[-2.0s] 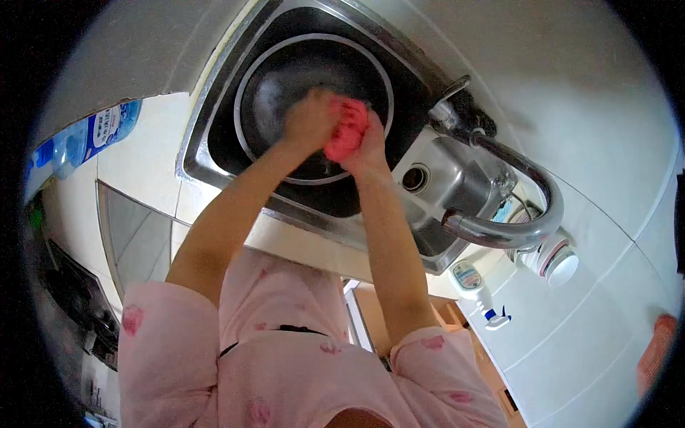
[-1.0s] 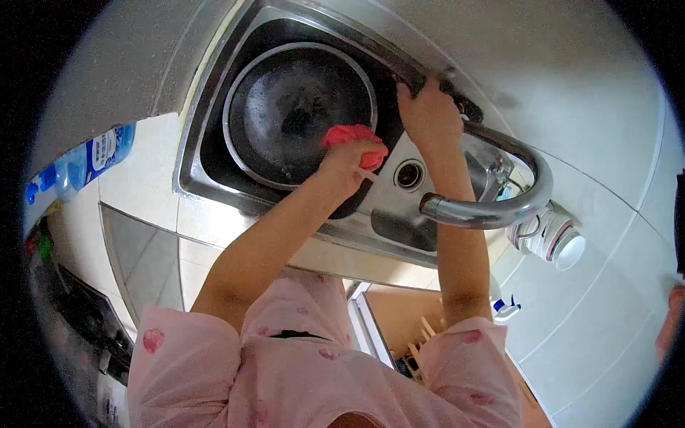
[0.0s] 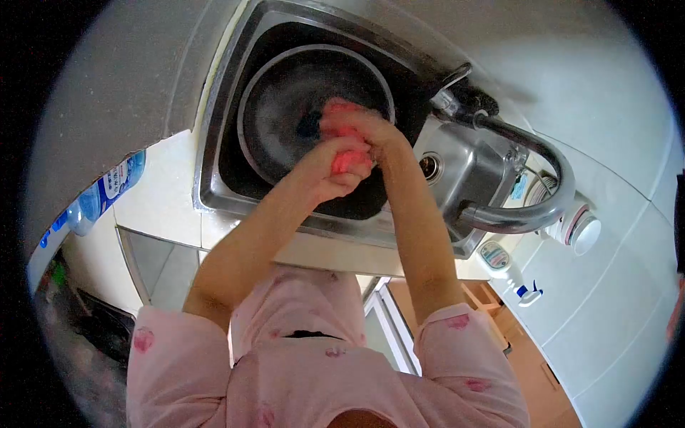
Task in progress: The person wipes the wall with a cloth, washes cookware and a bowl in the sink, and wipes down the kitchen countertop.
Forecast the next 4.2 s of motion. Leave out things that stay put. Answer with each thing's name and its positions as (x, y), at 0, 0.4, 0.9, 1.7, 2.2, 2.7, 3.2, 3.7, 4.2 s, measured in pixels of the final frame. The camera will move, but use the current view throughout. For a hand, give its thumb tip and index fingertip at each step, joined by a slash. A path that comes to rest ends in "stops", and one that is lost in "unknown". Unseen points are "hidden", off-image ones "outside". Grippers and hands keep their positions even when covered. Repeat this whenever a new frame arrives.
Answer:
pink cloth: (348, 158) (351, 157) (354, 155) (486, 248) (551, 256) (530, 210) (523, 201) stops
blue-grey dishcloth: (309, 125) (309, 125) (309, 125) (309, 125) (309, 125) (309, 125) (327, 130) (336, 138) (331, 130)
left hand: (359, 141)/(365, 148) (351, 160)/(342, 157) (360, 169)/(353, 153) (487, 238)/(480, 224) (578, 211)/(578, 189) (400, 198)/(396, 181) (312, 146)/(306, 131) (298, 113)/(299, 110) (314, 113)/(311, 112)
right hand: (326, 119)/(330, 118) (342, 126)/(344, 130) (355, 142)/(367, 126) (497, 252)/(491, 241) (563, 275)/(564, 272) (505, 235)/(514, 229) (350, 131)/(351, 110) (353, 146)/(354, 132) (364, 169)/(370, 159)

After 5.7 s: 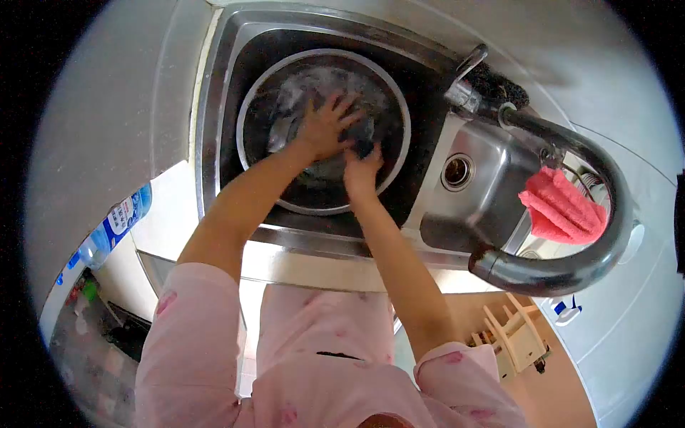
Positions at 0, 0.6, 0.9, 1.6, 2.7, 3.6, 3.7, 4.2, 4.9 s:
blue-grey dishcloth: (359, 139) (364, 137) (352, 135) (366, 150) (354, 143) (379, 131) (357, 145) (341, 156) (353, 148)
left hand: (345, 135)/(355, 104) (396, 173)/(384, 152) (319, 108)/(313, 108) (411, 189)/(407, 176) (333, 133)/(325, 119) (386, 148)/(383, 135) (325, 120)/(324, 113) (342, 112)/(330, 88) (333, 124)/(334, 106)
right hand: (346, 147)/(378, 142) (377, 128)/(357, 126) (397, 126)/(382, 120) (383, 130)/(350, 128) (371, 131)/(355, 129) (376, 123)/(359, 121) (387, 119)/(367, 117) (370, 145)/(341, 144) (356, 165)/(366, 159)

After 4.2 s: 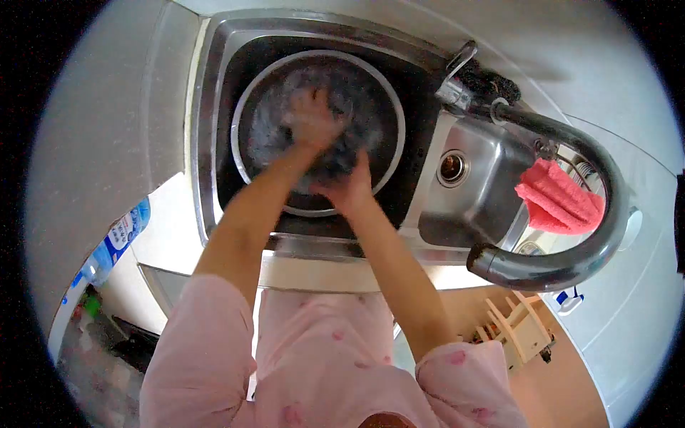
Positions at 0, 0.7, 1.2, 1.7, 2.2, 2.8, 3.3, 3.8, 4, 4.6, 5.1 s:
blue-grey dishcloth: (335, 158) (347, 150) (372, 153) (346, 147) (366, 150) (329, 163) (360, 161) (316, 163) (293, 136) (333, 144) (349, 123)
left hand: (334, 114)/(321, 91) (326, 127)/(326, 109) (387, 175)/(380, 157) (329, 133)/(323, 108) (389, 174)/(373, 153) (345, 150)/(347, 120) (407, 187)/(389, 163) (340, 146)/(338, 117) (344, 112)/(320, 86) (296, 115)/(288, 100) (353, 130)/(341, 113)
right hand: (364, 147)/(335, 147) (350, 167)/(361, 160) (367, 137)/(344, 132) (354, 162)/(364, 156) (353, 137)/(335, 133) (334, 175)/(347, 173) (373, 144)/(347, 137) (352, 162)/(346, 164) (350, 143)/(329, 141) (371, 160)/(387, 146) (371, 143)/(329, 133)

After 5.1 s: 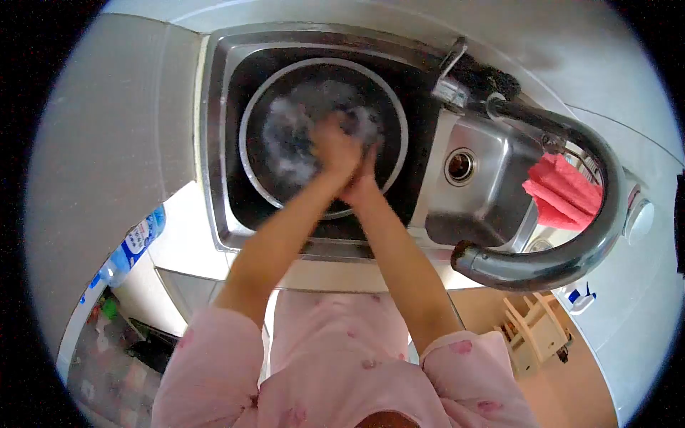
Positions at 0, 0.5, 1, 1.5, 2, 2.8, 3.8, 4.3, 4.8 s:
blue-grey dishcloth: (353, 126) (340, 147) (349, 130) (341, 147) (310, 156) (327, 160) (335, 153) (340, 160) (361, 183)
left hand: (357, 133)/(344, 117) (312, 120)/(302, 114) (361, 140)/(342, 121) (316, 133)/(311, 108) (359, 141)/(344, 125) (335, 147)/(339, 115) (318, 156)/(344, 153) (342, 158)/(352, 168) (367, 164)/(354, 157)
right hand: (376, 145)/(334, 137) (379, 148)/(372, 145) (353, 137)/(331, 137) (361, 168)/(392, 148) (362, 142)/(331, 139) (347, 170)/(357, 159) (376, 141)/(355, 131) (329, 134)/(325, 131) (335, 148)/(343, 137)

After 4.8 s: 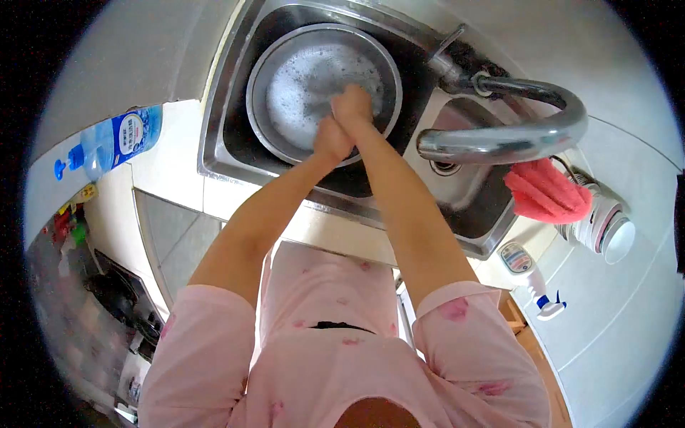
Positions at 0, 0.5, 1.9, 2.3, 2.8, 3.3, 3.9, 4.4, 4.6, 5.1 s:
blue-grey dishcloth: (350, 134) (369, 160) (290, 120) (189, 173) (202, 193) stops
dark steel wool scrubber: (487, 68) (487, 68) (510, 86) (497, 80) (464, 156) (349, 113) (332, 96) (333, 80) (343, 93) (367, 125)
left hand: (359, 126)/(349, 119) (384, 130)/(413, 128) (331, 140)/(305, 117) (220, 175)/(180, 172) (469, 156)/(458, 146) (334, 116)/(316, 119) (269, 128)/(256, 123) (275, 144)/(263, 126) (275, 146)/(267, 130) (270, 134)/(267, 117)
right hand: (334, 103)/(343, 97) (410, 84)/(375, 74) (502, 97)/(507, 96) (485, 85)/(492, 84) (477, 180)/(480, 178) (457, 181)/(465, 175) (313, 111)/(315, 97) (366, 54)/(378, 60) (344, 29)/(355, 33) (356, 132)/(362, 121)

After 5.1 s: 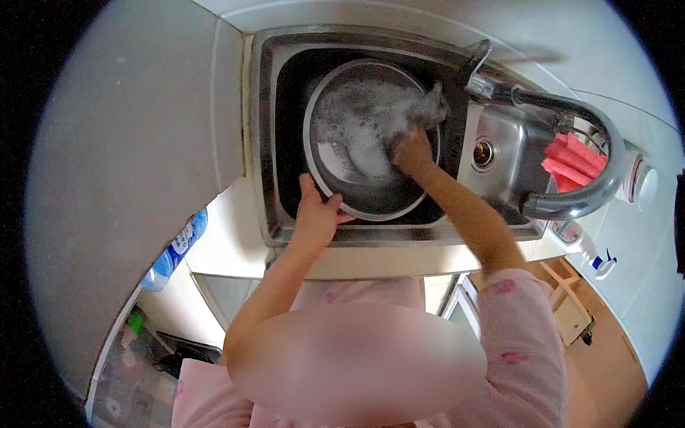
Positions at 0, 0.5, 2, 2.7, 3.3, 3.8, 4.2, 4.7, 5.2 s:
round metal basin: (371, 140) (375, 132) (429, 214) (522, 251) (349, 352) (289, 330) (297, 307) (330, 290) (409, 224)
dark steel wool scrubber: (401, 144) (323, 113) hidden hidden hidden (274, 139) (307, 54) (302, 111) (391, 109)
left hand: (337, 194)/(325, 177) (335, 197)/(312, 169) (290, 276)/(280, 255) (382, 341)/(377, 330) outside/(268, 425) outside/(228, 415) (254, 413)/(231, 392) (282, 391)/(261, 371) (300, 310)/(285, 317)
right hand: (397, 156)/(398, 144) (324, 102)/(326, 96) (425, 177)/(421, 171) (429, 154)/(425, 141) (332, 234)/(323, 215) (265, 154)/(285, 129) (293, 55)/(304, 62) (305, 122)/(306, 107) (388, 125)/(388, 111)

